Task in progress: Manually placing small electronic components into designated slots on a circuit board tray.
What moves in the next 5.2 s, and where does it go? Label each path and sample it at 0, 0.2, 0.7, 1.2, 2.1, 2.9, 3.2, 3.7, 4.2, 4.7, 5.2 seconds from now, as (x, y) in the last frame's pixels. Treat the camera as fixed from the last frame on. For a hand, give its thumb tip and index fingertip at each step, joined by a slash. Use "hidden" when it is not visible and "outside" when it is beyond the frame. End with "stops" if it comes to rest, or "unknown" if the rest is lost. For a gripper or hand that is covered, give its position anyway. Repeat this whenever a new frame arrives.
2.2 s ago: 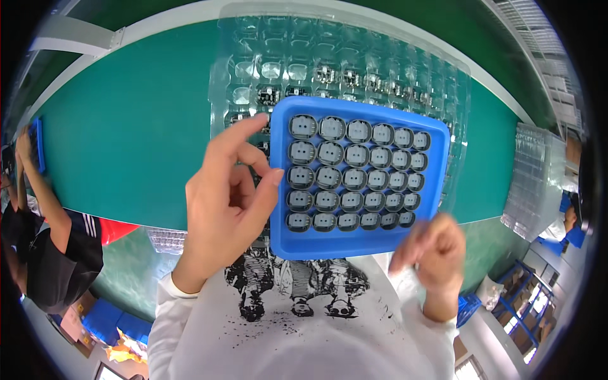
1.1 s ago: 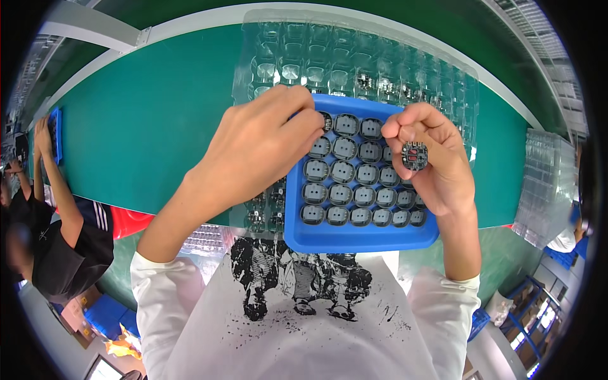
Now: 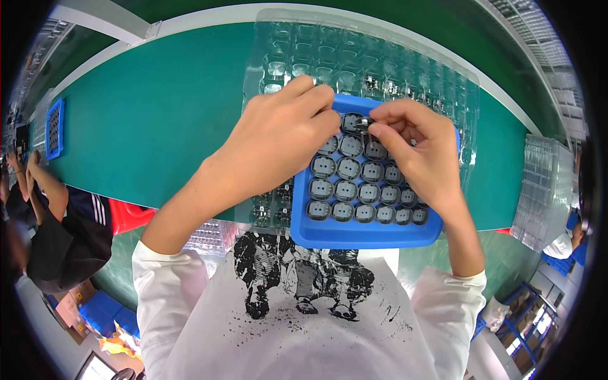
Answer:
small round circuit board: (362, 123) (349, 122) (349, 121) (348, 127) hidden hidden hidden (355, 123) stops
small round circuit board: hidden hidden hidden hidden hidden hidden hidden (295, 102) (334, 142) stops
small round circuit board: hidden hidden hidden hidden hidden hidden hidden (401, 95) (379, 128) stops
left hand: (324, 132)/(324, 126) (325, 131)/(322, 128) (326, 132)/(321, 128) (322, 138)/(319, 132) (378, 94)/(373, 90) (374, 79)/(370, 74) (380, 75)/(377, 73) (286, 108)/(284, 101) (323, 154)/(321, 146) (313, 159)/(313, 153) (323, 159)/(317, 152)
right hand: (374, 127)/(370, 118) (367, 125)/(363, 113) (358, 138)/(358, 126) (356, 139)/(358, 133) (403, 99)/(404, 93) (401, 96)/(399, 89) (404, 85)/(405, 82) (411, 103)/(413, 98) (388, 141)/(390, 136) (383, 141)/(384, 136) (379, 139)/(380, 135)

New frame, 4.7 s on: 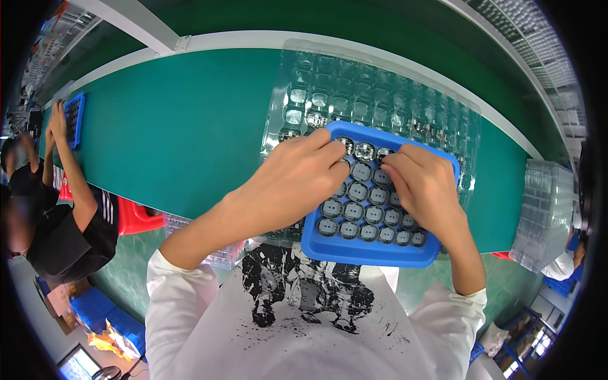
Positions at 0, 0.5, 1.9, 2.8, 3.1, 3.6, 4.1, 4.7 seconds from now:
small round circuit board: hidden hidden (419, 145) (403, 162) stops
left hand: (326, 182)/(326, 177) (335, 182)/(330, 176) (350, 188)/(352, 184) (351, 187)/(352, 183) (353, 184)/(355, 181) (351, 185)/(351, 183) (349, 185)/(352, 180) (349, 181)/(350, 176)
right hand: (389, 169)/(390, 164) (386, 167)/(387, 163) (429, 152)/(431, 148) (411, 172)/(412, 167) (410, 172)/(412, 166) (409, 171)/(411, 165) (385, 195)/(377, 178) (433, 162)/(428, 148)

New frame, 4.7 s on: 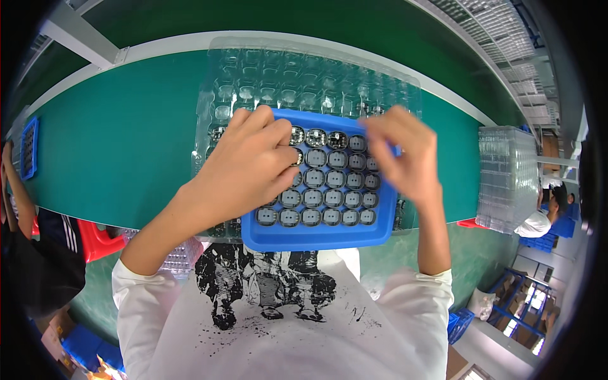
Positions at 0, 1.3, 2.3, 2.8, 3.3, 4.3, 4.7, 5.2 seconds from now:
small round circuit board: hidden hidden (403, 138) (382, 145) (372, 145) stops
small round circuit board: hidden hidden hidden hidden hidden hidden (405, 145) (374, 162)
left hand: (283, 167)/(284, 162) (365, 106)/(360, 103) (302, 173)/(297, 170) (301, 172)/(307, 166) (300, 173)/(299, 169) (301, 172)/(300, 167) (257, 128)/(254, 123) (223, 151)/(224, 139)
right hand: (371, 136)/(363, 123) (366, 150)/(368, 146) (401, 138)/(398, 131) (393, 155)/(393, 148) (384, 158)/(379, 150) (397, 153)/(399, 140) (412, 150)/(412, 139) (386, 176)/(388, 171)

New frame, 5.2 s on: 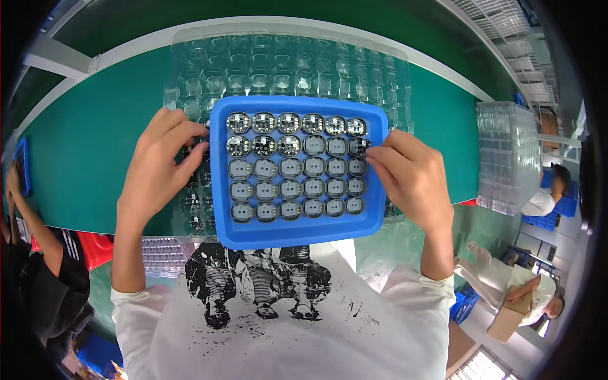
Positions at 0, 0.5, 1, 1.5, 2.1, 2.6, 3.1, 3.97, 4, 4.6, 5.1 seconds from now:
small round circuit board: hidden (190, 134) (190, 133) (245, 136) (317, 144) (319, 146) (312, 146) stops
small round circuit board: hidden hidden hidden hidden (395, 156) (349, 147) (340, 146) stops
small round circuit board: hidden (187, 155) (187, 155) (187, 155) (187, 155) (187, 155) (187, 155) (220, 135) (226, 139) (240, 169) (244, 167)
small round circuit board: hidden hidden hidden hidden hidden hidden hidden (407, 131) (407, 131) (359, 167) (359, 167)
left hand: (199, 148)/(199, 136) (192, 143)/(192, 130) (189, 135)/(187, 130) (298, 160)/(300, 154) (305, 159)/(304, 156) (305, 156)/(304, 146) (177, 150)/(176, 134) (201, 148)/(203, 139) (205, 151)/(208, 142) (225, 186)/(227, 176) (234, 184)/(235, 176)
right hand: (375, 161)/(376, 156) (375, 160)/(374, 154) (368, 157)/(367, 151) (371, 156)/(370, 145) (404, 160)/(402, 152) (360, 161)/(360, 152) (353, 161)/(350, 153) (410, 142)/(410, 134) (410, 144)/(410, 136) (371, 180)/(369, 170) (373, 177)/(372, 168)

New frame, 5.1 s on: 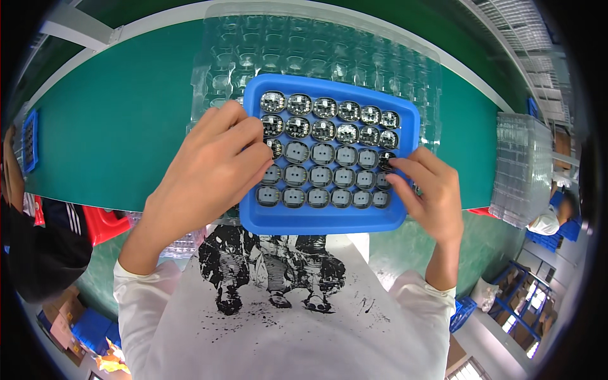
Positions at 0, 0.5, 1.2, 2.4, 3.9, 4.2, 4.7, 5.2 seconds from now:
blue plastic tray of housings: (333, 156) (333, 156) (333, 156) (327, 155) (323, 85) stops
small round circuit board: (272, 149) (269, 150) (256, 67) stops
small round circuit board: hidden (420, 138) (376, 162) (363, 80) stops
small round circuit board: hidden hidden hidden (415, 167) (336, 79) stops
left hand: (259, 166)/(262, 158) (251, 159)/(254, 144) (234, 128)/(239, 112) (263, 79)/(257, 81) (263, 19)/(258, 27) (264, 17)/(256, 26) (264, 17)/(258, 23) (266, 16)/(261, 20)
right hand: (398, 173)/(398, 163) (425, 144)/(422, 134) (387, 178)/(388, 171) (426, 177)/(424, 165) (349, 83)/(347, 77) stops

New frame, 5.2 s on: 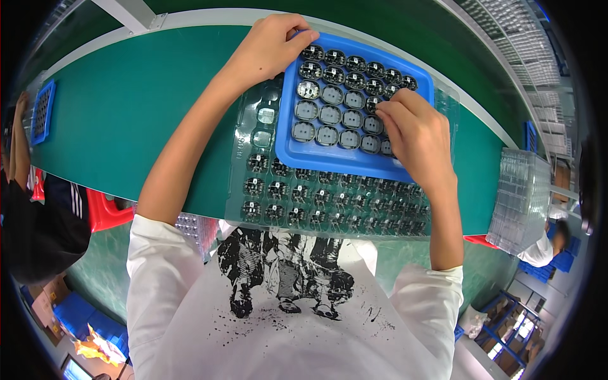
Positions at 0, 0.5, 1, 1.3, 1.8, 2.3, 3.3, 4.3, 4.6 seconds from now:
blue plastic tray of housings: (359, 107) (359, 106) (362, 104) (362, 102) (365, 96) stops
small round circuit board: (374, 105) (374, 107) (384, 95) stops
small round circuit board: hidden hidden hidden (435, 179) (373, 95) (364, 91) stops
small round circuit board: hidden hidden hidden hidden hidden hidden (291, 150) (349, 83) (347, 84)
small round circuit board: hidden hidden hidden hidden hidden hidden (426, 177) (362, 108) (360, 108)
left hand: (317, 36)/(309, 39) (309, 35)/(304, 35) (296, 56)/(296, 36) (308, 54)/(307, 42) (309, 62)/(299, 51) (318, 67)/(305, 53) (282, 155)/(281, 147) (335, 82)/(336, 77) (336, 84)/(334, 79)
right hand: (384, 114)/(384, 109) (388, 118)/(386, 108) (444, 193)/(445, 187) (438, 182)/(439, 178) (385, 103)/(386, 99) (379, 97)/(380, 93) (431, 181)/(432, 177) (373, 117)/(374, 112) (369, 117)/(369, 111)

